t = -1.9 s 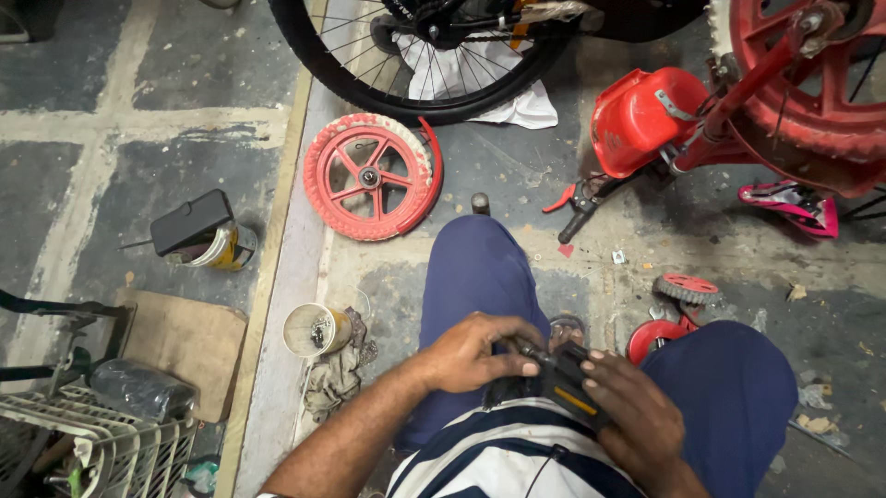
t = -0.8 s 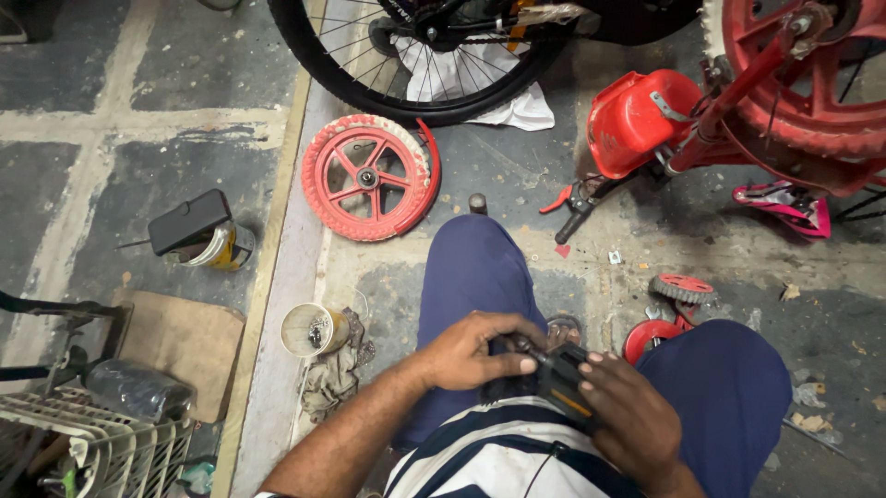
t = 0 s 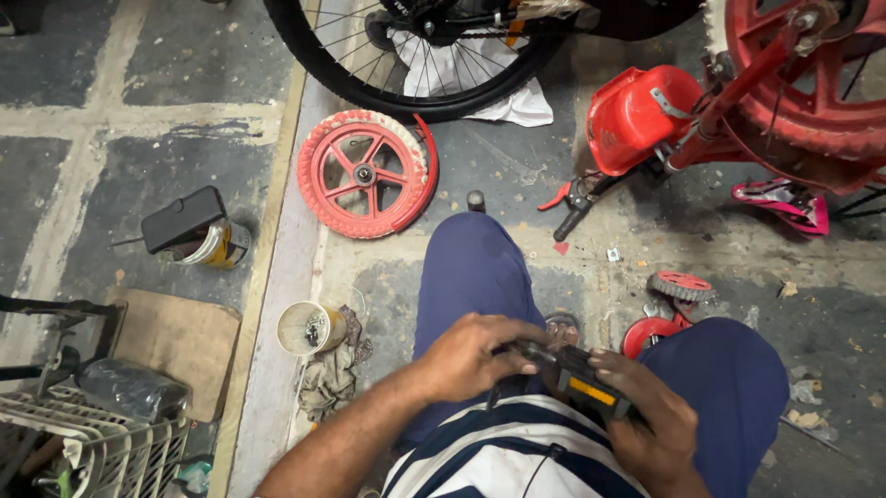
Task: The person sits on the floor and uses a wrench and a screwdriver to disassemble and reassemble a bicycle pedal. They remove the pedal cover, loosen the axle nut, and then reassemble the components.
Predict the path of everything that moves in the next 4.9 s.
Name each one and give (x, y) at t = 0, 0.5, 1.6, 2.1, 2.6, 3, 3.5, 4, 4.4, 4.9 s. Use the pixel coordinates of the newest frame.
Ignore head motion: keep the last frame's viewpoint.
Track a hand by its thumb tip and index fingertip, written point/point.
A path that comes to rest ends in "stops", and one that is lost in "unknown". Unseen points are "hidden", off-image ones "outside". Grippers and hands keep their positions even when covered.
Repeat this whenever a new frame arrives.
black pedal with orange reflector: (587, 386) (600, 380) (581, 377) (572, 392) (566, 398) (565, 401) (578, 388) (577, 383) (584, 389) (588, 402)
left hand: (533, 370)/(546, 338) (535, 383)/(557, 337) (525, 385)/(532, 356) (519, 379)/(526, 367) (509, 374)/(521, 360) (507, 382)/(514, 374) (520, 386)/(536, 362) (521, 371)/(528, 351) (523, 376)/(542, 343) (538, 392)/(563, 369)
right hand: (613, 397)/(604, 372) (593, 397)/(611, 363) (571, 400)/(580, 364) (570, 409)/(586, 377) (560, 416)/(577, 387) (554, 416)/(573, 384) (573, 406)/(587, 374) (564, 399)/(586, 371) (575, 407)/(591, 374) (585, 420)/(595, 391)

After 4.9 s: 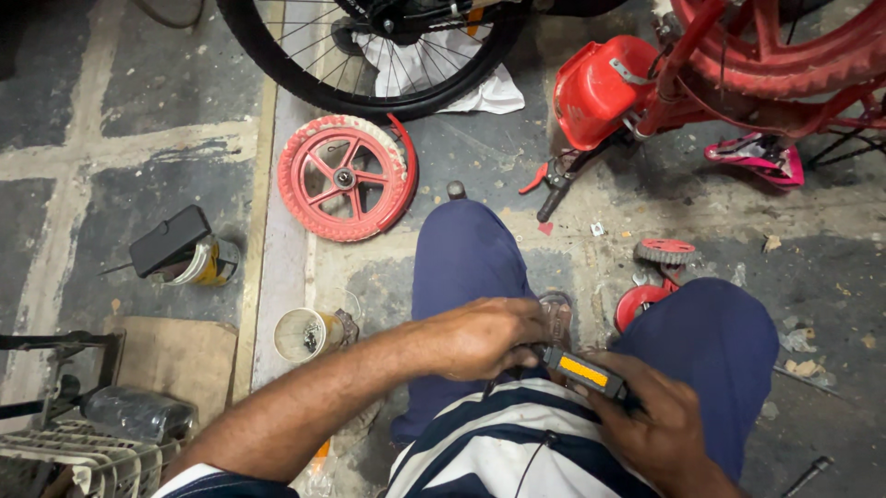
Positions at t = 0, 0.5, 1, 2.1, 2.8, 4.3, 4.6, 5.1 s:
black pedal with orange reflector: (584, 372) (581, 376) (576, 377) (577, 376) (571, 376) (757, 390) (708, 401) (698, 396)
black crank arm with chainring: (509, 373) hidden hidden hidden hidden (612, 393) (603, 407) (602, 409)
left hand: (534, 369)/(556, 343) (516, 366)/(533, 352) (519, 367)/(550, 356) (513, 358)/(548, 346) (515, 354)/(543, 332) (643, 355)/(658, 342) (632, 358)/(635, 355) (632, 361)/(641, 357)
right hand: (584, 391)/(589, 361) (575, 391)/(592, 358) (570, 393)/(583, 361) (569, 390)/(584, 359) (568, 390)/(581, 357) (735, 405)/(775, 376) (691, 404)/(726, 381) (678, 402)/(703, 375)

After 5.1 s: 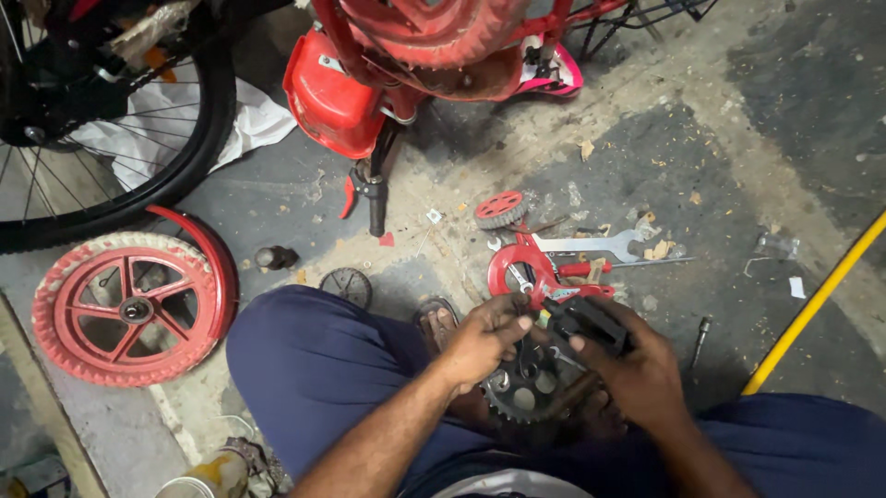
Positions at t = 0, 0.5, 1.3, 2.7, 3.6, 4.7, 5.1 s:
black pedal with orange reflector: (591, 326) (596, 327) (591, 321) (588, 321) (581, 327) (571, 322) (554, 331)
black crank arm with chainring: (525, 380) (528, 373) (518, 370) (508, 316) (525, 323) (511, 325) (525, 334)
left hand: (528, 322)/(536, 309) (532, 333)/(548, 304) (513, 311)/(532, 298) (523, 324)/(519, 290) (523, 338)/(533, 300) (544, 350)/(518, 286) (565, 392)/(503, 278)
right hand: (578, 343)/(588, 302) (584, 340)/(599, 299) (576, 334)/(589, 294) (573, 334)/(587, 293) (567, 335)/(570, 314) (555, 338)/(571, 301) (560, 340)/(564, 302)

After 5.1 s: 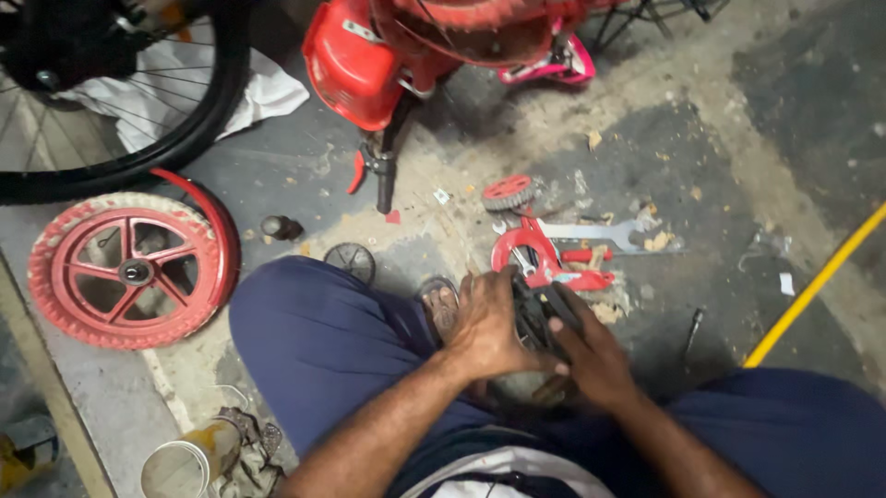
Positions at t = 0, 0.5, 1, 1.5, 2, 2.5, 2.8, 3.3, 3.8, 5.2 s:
black pedal with orange reflector: (552, 315) (545, 314) (524, 298) (481, 267) (519, 317) (542, 313) (571, 336) (578, 351) (580, 357) (596, 363)
black crank arm with chainring: (525, 315) (521, 325) (508, 322) (494, 318) hidden hidden hidden hidden hidden hidden
small silver spanner: (525, 259) (525, 259) (522, 262) (519, 266) (517, 268) (577, 276) (621, 281) (639, 297) (630, 305) (636, 376)
left hand: (562, 373)/(506, 261) (546, 359)/(511, 261) (548, 349)/(495, 247) (512, 303)/(465, 235) (538, 363)/(494, 270) (558, 362)/(511, 263) (574, 387)/(537, 271) (581, 401)/(553, 283) (581, 402)/(558, 286) (536, 350)/(564, 296)
right hand: (557, 325)/(562, 289) (542, 344)/(565, 286) (575, 283)/(580, 272) (550, 300)/(552, 291) (504, 281)/(502, 239) (510, 294)/(505, 278) (609, 279)/(608, 276) (690, 290)/(688, 277) (659, 298)/(669, 277) (590, 376)/(601, 348)

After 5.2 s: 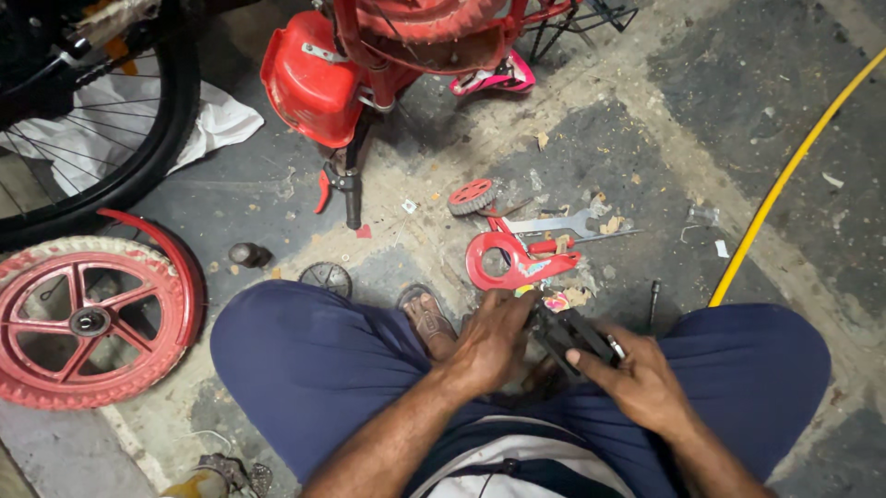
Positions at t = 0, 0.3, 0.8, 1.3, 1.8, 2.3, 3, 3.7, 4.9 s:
black pedal with orange reflector: (576, 343) (575, 352) (548, 355) (534, 365) (543, 367) (546, 369) (543, 352) stops
small silver spanner: (615, 347) (616, 360) (574, 356) (563, 354) (606, 321) (579, 337) (657, 333) hidden (615, 313)
left hand: (519, 341)/(539, 285) (525, 350)/(543, 309) (554, 420)/(518, 303) (544, 414)/(506, 303) (553, 416)/(514, 304) (556, 414)/(522, 312) (556, 398)/(505, 294) (557, 407)/(504, 293) (555, 398)/(511, 293)
right hand: (573, 356)/(578, 329) (574, 372)/(576, 337) (539, 375)/(546, 355) (537, 367)/(536, 352) (625, 309)/(628, 302) (578, 331)/(589, 322) (651, 315)/(641, 312) (536, 350)/(541, 329) (628, 302)/(622, 300)

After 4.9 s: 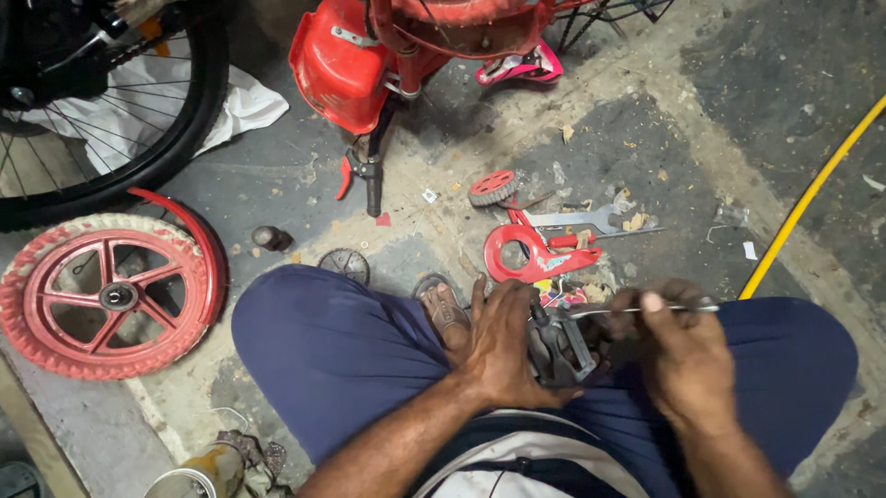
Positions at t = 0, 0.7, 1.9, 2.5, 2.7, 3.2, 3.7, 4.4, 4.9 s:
black pedal with orange reflector: (561, 350) (565, 356) (548, 353) (558, 341) (550, 338) (553, 352) (553, 357) (553, 357) (546, 329)
small silver spanner: (637, 310) (598, 303) (598, 351) (633, 290) (605, 298) (560, 289) (573, 306) (588, 302) (516, 329)
left hand: (570, 393)/(529, 286) (577, 402)/(536, 292) (560, 388)/(524, 287) (576, 386)/(525, 275) (573, 380)/(523, 276) (571, 392)/(532, 290) (569, 403)/(525, 292) (567, 403)/(526, 294) (534, 351)/(517, 301)
right hand: (650, 299)/(645, 297) (605, 290)/(597, 293) (565, 341)/(562, 325) (656, 272)/(644, 267) (626, 280)/(616, 279) (568, 297)/(543, 301) (594, 288)/(590, 283) (604, 283)/(621, 267) (488, 373)/(463, 340)

